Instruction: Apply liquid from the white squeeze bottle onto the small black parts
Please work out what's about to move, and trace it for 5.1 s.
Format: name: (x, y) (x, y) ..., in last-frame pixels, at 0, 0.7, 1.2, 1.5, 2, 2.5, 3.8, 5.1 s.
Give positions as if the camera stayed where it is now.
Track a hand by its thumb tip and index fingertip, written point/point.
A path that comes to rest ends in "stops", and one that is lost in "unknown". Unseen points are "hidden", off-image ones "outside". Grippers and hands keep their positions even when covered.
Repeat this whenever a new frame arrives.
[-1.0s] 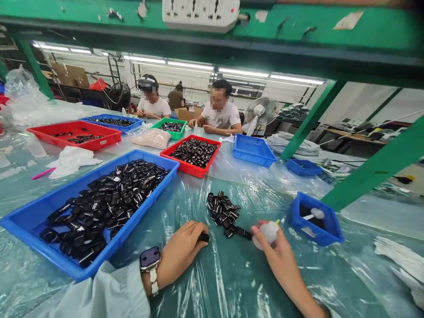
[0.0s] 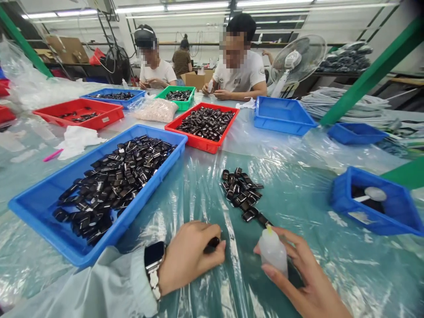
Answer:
white squeeze bottle with yellow nozzle: (273, 252) (286, 261) (286, 265) (287, 266) (286, 267) (287, 266) (288, 264) (292, 250)
small glossy black part: (212, 244) (218, 237) (225, 250) (226, 254) (228, 259) (230, 263) (230, 260) (212, 228)
left hand: (223, 240)/(217, 249) (227, 240)/(233, 231) (232, 252)/(243, 240) (233, 258)/(242, 244) (234, 263)/(242, 250) (236, 267)/(243, 253) (233, 261)/(239, 249) (214, 231)/(220, 219)
right hand: (267, 256)/(266, 231) (276, 255)/(273, 246) (274, 260)/(270, 251) (278, 257)/(269, 253) (278, 258)/(267, 255) (276, 260)/(267, 259) (281, 268)/(271, 251) (285, 245)/(278, 238)

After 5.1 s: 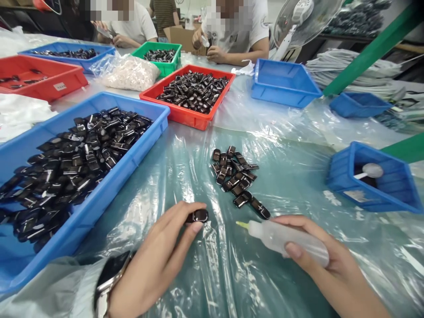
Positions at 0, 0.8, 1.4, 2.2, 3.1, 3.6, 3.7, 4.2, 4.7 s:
white squeeze bottle with yellow nozzle: (289, 241) (300, 204) (300, 204) (300, 204) (317, 210) (291, 231) (280, 243) (279, 254) (273, 257)
small glossy black part: (198, 216) (203, 224) (208, 231) (220, 267) hidden hidden hidden hidden hidden
small glossy black part: hidden hidden hidden hidden hidden (200, 226) (198, 228) (199, 225) (203, 235)
left hand: (199, 224)/(207, 209) (204, 230)/(215, 214) (208, 238)/(221, 224) (222, 275)/(233, 257) (221, 182)/(228, 173) (212, 227)/(206, 229) (212, 228)/(204, 230) (211, 238)/(209, 227) (212, 242)/(221, 227)
right hand: (281, 235)/(272, 226) (234, 244)/(223, 225) (218, 242)/(211, 253) (226, 271)/(227, 261) (294, 206)/(300, 197) (276, 231)/(271, 208) (269, 241)/(259, 216) (266, 250)/(257, 227) unknown

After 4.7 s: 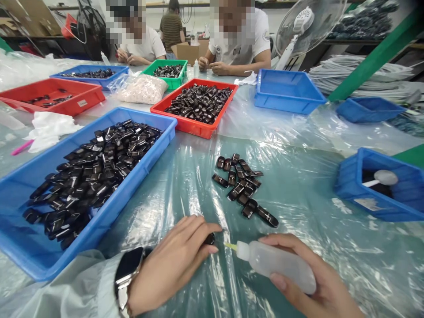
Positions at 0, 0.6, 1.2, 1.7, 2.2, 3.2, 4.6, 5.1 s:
white squeeze bottle with yellow nozzle: (276, 261) (270, 265) (272, 263) (273, 263) (281, 259) (281, 259) (304, 210) (304, 210)
small glossy black part: (209, 239) (210, 245) (212, 250) (212, 249) (218, 240) (217, 245) (203, 218) (205, 234)
left hand: (217, 246)/(225, 232) (221, 253)/(218, 240) (224, 258)/(218, 250) (225, 261)/(223, 248) (214, 244)/(229, 229) (217, 252)/(226, 238) (205, 223)/(211, 212) (207, 238)/(216, 226)

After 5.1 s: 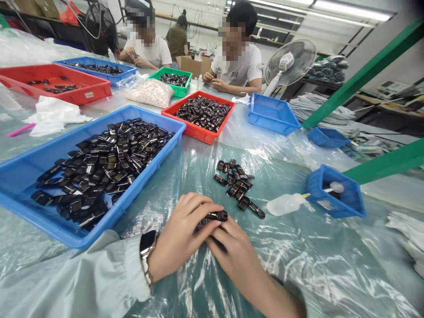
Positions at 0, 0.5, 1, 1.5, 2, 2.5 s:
small glossy black part: (216, 216) (221, 219) (223, 223) (230, 234) hidden hidden
left hand: (218, 219)/(225, 211) (220, 222)/(229, 213) (221, 227)/(231, 217) (224, 233)/(235, 222) (177, 181)/(186, 166) (224, 192)/(229, 182)
right hand: (208, 233)/(200, 234) (234, 221)/(235, 223) (236, 226)/(238, 229) (235, 230)/(229, 228) (246, 228)/(236, 232) (327, 212)/(342, 199)

